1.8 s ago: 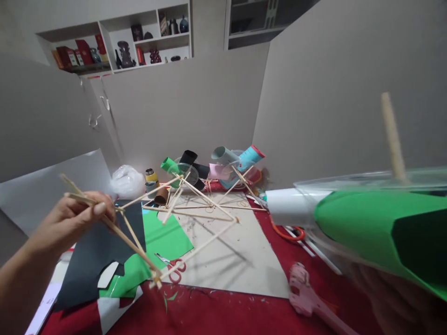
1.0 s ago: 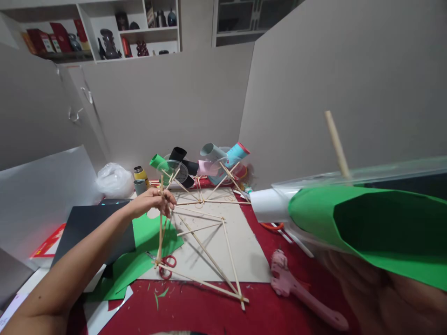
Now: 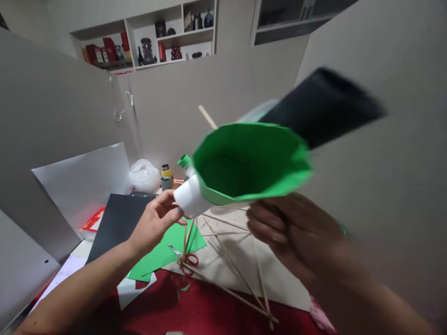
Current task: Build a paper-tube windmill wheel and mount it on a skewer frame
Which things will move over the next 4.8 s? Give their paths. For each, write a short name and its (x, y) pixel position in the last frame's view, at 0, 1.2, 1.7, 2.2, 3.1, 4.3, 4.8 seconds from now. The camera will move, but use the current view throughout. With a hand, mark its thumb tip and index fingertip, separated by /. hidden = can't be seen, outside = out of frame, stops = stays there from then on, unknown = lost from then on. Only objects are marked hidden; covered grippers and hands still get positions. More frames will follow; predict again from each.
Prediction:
green and black paper-tube windmill wheel: (248, 160) (156, 190) (154, 193) (157, 200) (156, 213) stops
wooden skewer frame: (225, 256) (225, 256) (225, 256) (225, 256) (225, 256) (230, 232) (225, 234)
pink hot glue gun: (321, 318) (321, 318) (321, 318) (321, 318) (321, 318) (351, 287) (285, 237)
left hand: (181, 207)/(184, 198) (154, 212)/(156, 210) (159, 208)/(162, 210) (157, 217)/(160, 219) (156, 266)/(155, 260) (243, 223)/(240, 221) (242, 229)/(242, 222)
right hand: (241, 184)/(251, 201) (150, 199)/(150, 200) (152, 202)/(153, 203) (146, 228)/(145, 226) (319, 297)/(305, 284) (353, 294)/(324, 269) (263, 234)/(267, 229)

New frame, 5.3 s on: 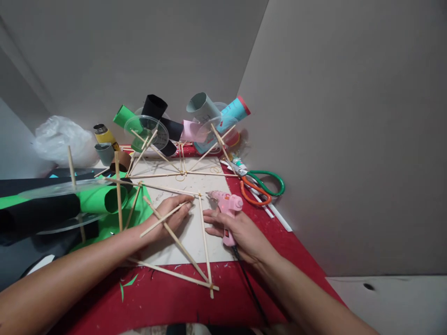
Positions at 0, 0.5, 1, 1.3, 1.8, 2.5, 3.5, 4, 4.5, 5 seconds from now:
pink hot glue gun: (228, 208) (231, 203) (213, 203) (213, 202) (219, 202) (230, 202) (227, 214) (220, 221) stops

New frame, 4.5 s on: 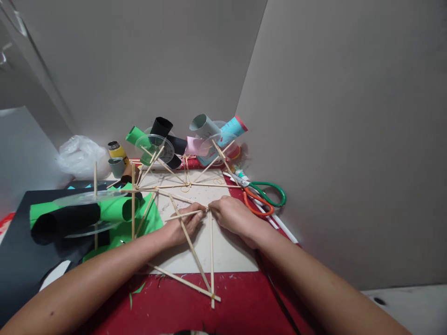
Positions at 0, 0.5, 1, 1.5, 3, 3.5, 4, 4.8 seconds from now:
wooden skewer frame: (174, 237) (176, 238) (176, 239) (172, 242) (189, 238) (189, 241) (189, 243) (190, 239)
left hand: (203, 213)/(207, 215) (204, 214)/(208, 212) (203, 229)/(200, 231) (132, 231)/(129, 238) (155, 209)/(158, 217) (143, 237)/(152, 225) (83, 247)/(65, 211) (85, 240)/(89, 235)
right hand: (218, 210)/(215, 218) (210, 208)/(202, 203) (185, 225)/(178, 204) (198, 219)/(193, 214) (214, 210)/(209, 211) (213, 214)/(208, 215) (212, 216)/(209, 210) (213, 216)/(209, 209)

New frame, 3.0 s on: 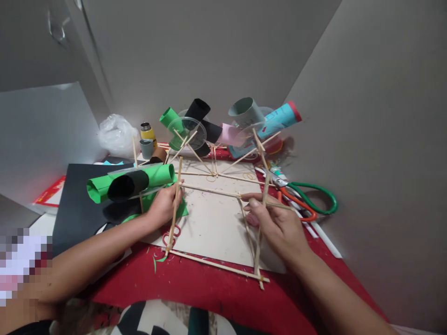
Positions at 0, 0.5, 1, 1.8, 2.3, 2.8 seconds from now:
green and black paper-tube windmill wheel: (134, 183) (134, 183) (134, 183) (135, 185) (135, 183) (125, 177)
left hand: (182, 191)/(183, 198) (171, 213)/(178, 205) (122, 210)/(112, 175) (124, 205)/(128, 201) (130, 204)/(134, 194) (105, 187)/(108, 182)

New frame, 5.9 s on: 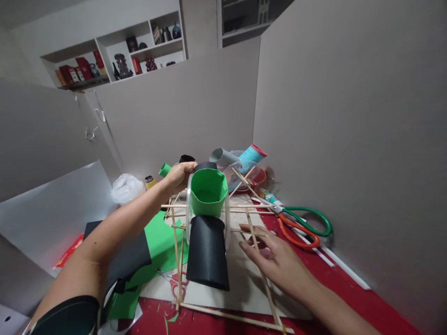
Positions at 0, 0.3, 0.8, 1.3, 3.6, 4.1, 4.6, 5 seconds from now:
green and black paper-tube windmill wheel: (208, 214) (210, 221) (205, 232) (209, 239) (227, 227) (225, 227) (214, 231) (211, 224)
wooden skewer frame: (222, 265) (220, 265) (223, 267) (223, 273) (215, 278) (218, 269) (213, 270) (211, 268)
left hand: (197, 173)/(194, 175) (196, 182)/(196, 181) (196, 192)/(200, 190) (174, 197)/(180, 189) (185, 276)/(180, 270) (181, 276)/(177, 271) (181, 277)/(177, 271) (180, 275)/(175, 264)
right hand: (243, 241)/(238, 230) (243, 242)/(238, 232) (245, 242)/(242, 239) (245, 246)/(242, 242) unknown

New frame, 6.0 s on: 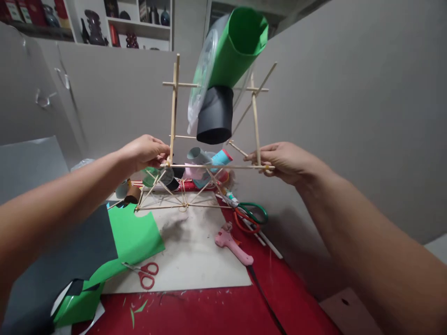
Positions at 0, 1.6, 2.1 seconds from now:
green and black paper-tube windmill wheel: (220, 79) (203, 116) (198, 118)
wooden skewer frame: (215, 140) (199, 144) (198, 147)
right hand: (239, 158)/(250, 163) (217, 149)/(218, 151) unknown

